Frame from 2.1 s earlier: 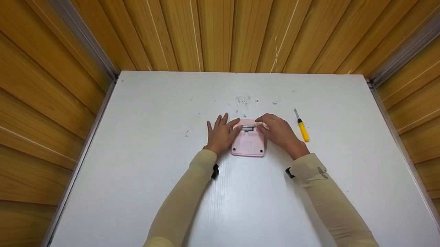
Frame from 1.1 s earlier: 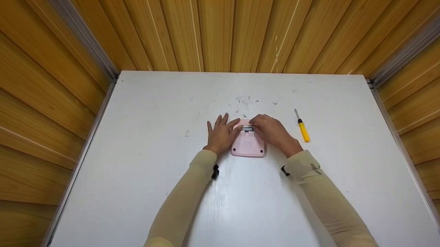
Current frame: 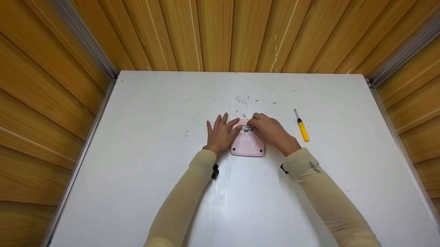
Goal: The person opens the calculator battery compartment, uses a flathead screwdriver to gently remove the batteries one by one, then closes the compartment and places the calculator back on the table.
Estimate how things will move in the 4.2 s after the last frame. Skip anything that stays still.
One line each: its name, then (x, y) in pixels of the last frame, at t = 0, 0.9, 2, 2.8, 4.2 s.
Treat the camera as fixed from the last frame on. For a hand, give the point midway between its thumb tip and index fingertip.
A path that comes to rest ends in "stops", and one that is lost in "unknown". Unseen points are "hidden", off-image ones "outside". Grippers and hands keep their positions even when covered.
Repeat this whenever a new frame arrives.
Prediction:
gray battery: (247, 127) (247, 127) (257, 112) (261, 103) (262, 106)
right hand: (254, 129) (256, 128) (260, 115) (264, 107) (265, 108)

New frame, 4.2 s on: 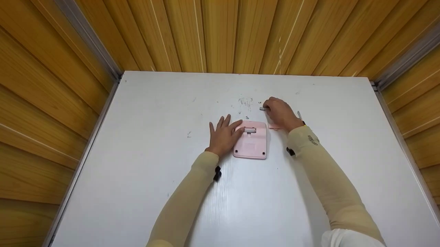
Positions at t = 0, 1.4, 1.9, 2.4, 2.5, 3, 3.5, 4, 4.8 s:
right hand: (268, 111) (269, 111) (269, 111) (265, 112) (264, 113) (259, 119) (253, 127) (252, 131) (251, 134)

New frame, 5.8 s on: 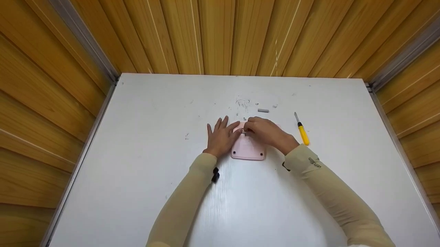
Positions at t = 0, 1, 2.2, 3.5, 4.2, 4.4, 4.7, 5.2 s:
gray battery: (247, 131) (251, 125) (264, 113) stops
right hand: (249, 134) (255, 127) (267, 116) stops

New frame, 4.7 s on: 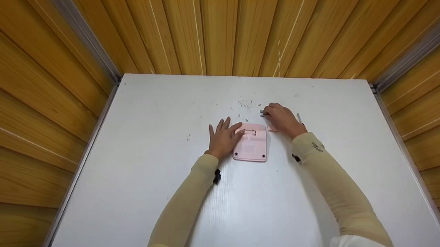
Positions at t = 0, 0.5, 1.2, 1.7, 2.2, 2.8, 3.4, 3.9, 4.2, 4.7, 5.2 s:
right hand: (268, 118) (268, 118) (268, 117) (275, 121) (276, 129) (277, 133) stops

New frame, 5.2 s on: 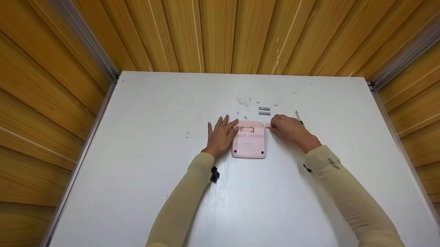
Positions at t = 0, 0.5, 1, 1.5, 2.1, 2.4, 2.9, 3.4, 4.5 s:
pink battery cover: (269, 126) (269, 124) (264, 120) (253, 123) (247, 125) (245, 127) stops
right hand: (276, 130) (276, 128) (271, 126) (261, 128) (254, 132) (252, 133) stops

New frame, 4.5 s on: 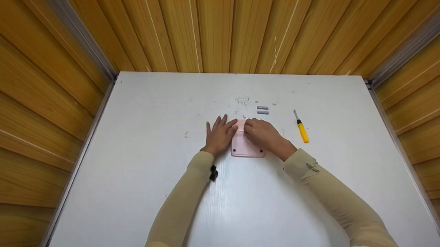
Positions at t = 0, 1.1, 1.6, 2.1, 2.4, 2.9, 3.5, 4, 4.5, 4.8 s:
right hand: (248, 132) (250, 131) (250, 131) (250, 131) (255, 130) (261, 133) stops

